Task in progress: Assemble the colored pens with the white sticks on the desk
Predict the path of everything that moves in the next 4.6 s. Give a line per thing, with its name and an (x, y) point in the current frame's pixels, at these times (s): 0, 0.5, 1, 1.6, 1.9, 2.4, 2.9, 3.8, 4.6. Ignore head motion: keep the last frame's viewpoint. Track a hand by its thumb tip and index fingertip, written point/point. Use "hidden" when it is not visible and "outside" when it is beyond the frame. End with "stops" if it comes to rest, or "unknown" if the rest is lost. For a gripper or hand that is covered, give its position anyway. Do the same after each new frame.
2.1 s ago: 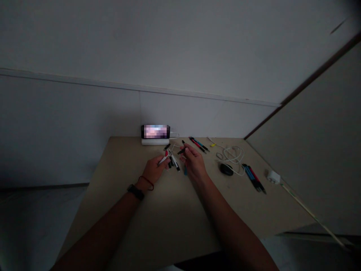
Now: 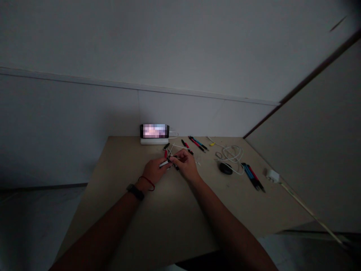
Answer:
left hand: (172, 164)/(169, 168) (172, 165)/(171, 165) (171, 163)/(171, 162) (171, 162)/(171, 160) (171, 162)/(170, 164) (171, 163)/(170, 165) (171, 162)/(171, 161) (170, 162)/(171, 158) (169, 162)/(169, 158)
right hand: (170, 159)/(176, 158) (170, 158)/(175, 161) (171, 159)/(171, 157) (172, 158)/(169, 154) (171, 160)/(171, 155) (171, 158)/(171, 157) (172, 158)/(169, 156) (170, 159)/(168, 157) (168, 161)/(168, 160)

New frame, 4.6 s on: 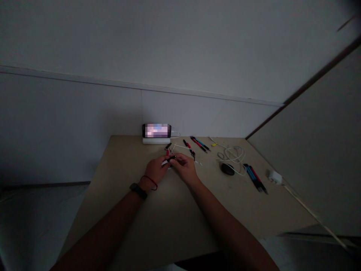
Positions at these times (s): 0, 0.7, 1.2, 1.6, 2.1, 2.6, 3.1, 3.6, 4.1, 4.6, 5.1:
black pen grip section: (171, 158) (171, 159) (164, 153) (164, 153) (172, 152) (173, 154) (174, 158) stops
left hand: (171, 162)/(171, 158) (169, 163)/(171, 159) (168, 155)/(169, 163) (168, 156)/(167, 158) (165, 156)/(167, 156) (167, 157)/(169, 156) (170, 160)/(171, 157) stops
right hand: (170, 161)/(170, 160) (169, 162)/(168, 157) (169, 161)/(166, 158) (174, 156)/(174, 156) (180, 151)/(178, 151) (177, 153)/(175, 153) (178, 153)/(179, 164) (176, 155)/(177, 159) (177, 153)/(179, 164) (178, 154)/(178, 161) (178, 153)/(181, 163)

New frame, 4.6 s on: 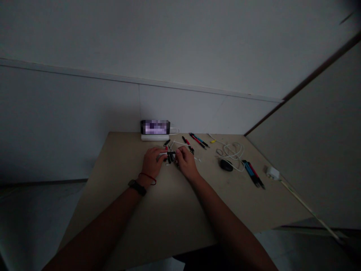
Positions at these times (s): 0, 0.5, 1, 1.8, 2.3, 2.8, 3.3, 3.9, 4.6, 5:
white pen barrel: (164, 154) (163, 157) (163, 155) (163, 156) (174, 143) (181, 149) hidden hidden hidden hidden
black pen grip section: (171, 153) (172, 155) (173, 152) (172, 155) (184, 146) (190, 154) (193, 170) (191, 193) hidden hidden
left hand: (166, 155)/(168, 153) (167, 157)/(168, 155) (167, 156)/(168, 153) (168, 157)/(167, 156) (186, 180)/(183, 181) (184, 184)/(182, 186) (173, 188)/(174, 190) (157, 196)/(157, 197) (145, 209)/(148, 191) (151, 193)/(153, 172)
right hand: (176, 150)/(177, 157) (177, 149)/(179, 160) (177, 150)/(178, 159) (177, 149)/(178, 161) (190, 147)/(187, 154) (196, 160)/(192, 160) (188, 168)/(188, 170) (184, 194)/(186, 189) (172, 199)/(176, 177) (169, 176)/(174, 160)

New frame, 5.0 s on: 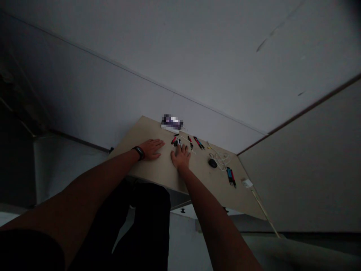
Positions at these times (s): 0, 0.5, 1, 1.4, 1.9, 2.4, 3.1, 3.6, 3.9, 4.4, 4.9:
white pen barrel: hidden hidden hidden (182, 149) (172, 142) (164, 131) (165, 130) (165, 128) (166, 129) (168, 137) (171, 139)
left hand: (160, 155)/(164, 145) (161, 154)/(166, 145) (161, 152)/(165, 143) (158, 157)/(162, 146) (164, 158)/(170, 145) (166, 131)/(166, 128) (166, 131)/(165, 129) (167, 130)/(165, 129) (168, 131)/(166, 130) (170, 139)/(169, 138) (171, 141)/(171, 141)
right hand: (173, 152)/(179, 145) (176, 153)/(178, 150) (180, 154)/(180, 153) (179, 163)/(182, 155) (170, 158)/(172, 146) (171, 146)/(170, 143) (181, 139)/(179, 139) (180, 141)/(177, 140) (173, 146)/(172, 145) (174, 143)/(173, 143) (175, 136)/(174, 137)

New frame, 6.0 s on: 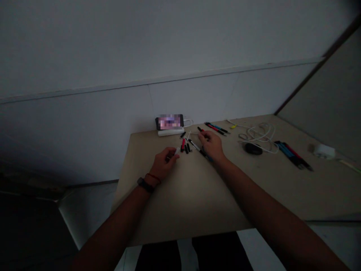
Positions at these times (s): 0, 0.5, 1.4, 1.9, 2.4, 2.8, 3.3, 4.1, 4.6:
white pen barrel: (176, 152) (175, 152) (176, 151) (175, 151) (176, 151) (173, 151) (161, 150) (164, 152) (157, 150)
thin white refill stick: hidden hidden hidden hidden (188, 141) (189, 131) (172, 147) (173, 148) (169, 149)
left hand: (179, 157)/(177, 154) (178, 156)/(177, 153) (178, 156)/(177, 153) (178, 156)/(177, 154) (178, 156)/(176, 154) (176, 153)/(174, 152) (170, 150)/(169, 150) (174, 151)/(174, 151) (165, 147)/(166, 149)
right hand: (198, 134)/(197, 137) (189, 142)/(186, 140) (191, 142)/(188, 142) (191, 142)/(188, 142) (190, 141)/(188, 141) (192, 131)/(190, 129) (172, 149)/(174, 150) (171, 151)/(175, 150) (171, 153)/(169, 153)

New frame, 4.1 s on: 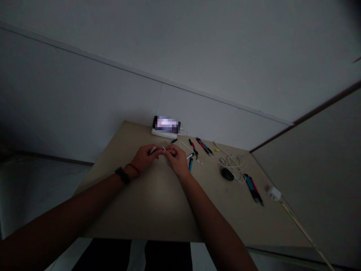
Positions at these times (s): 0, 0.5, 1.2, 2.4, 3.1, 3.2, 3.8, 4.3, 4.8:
left hand: (163, 152)/(163, 152) (156, 146)/(156, 148) (158, 147)/(157, 149) (158, 148)/(158, 150) (160, 150)/(160, 151) (160, 150)/(160, 150) (159, 151)/(162, 153) (161, 154)/(164, 156) (161, 154)/(163, 158)
right hand: (162, 151)/(164, 152) (160, 153)/(157, 152) (160, 152)/(158, 152) (160, 152)/(159, 153) (162, 150)/(162, 153) (164, 149)/(163, 150) (173, 145)/(173, 144) (178, 143)/(179, 143) (175, 144)/(176, 143)

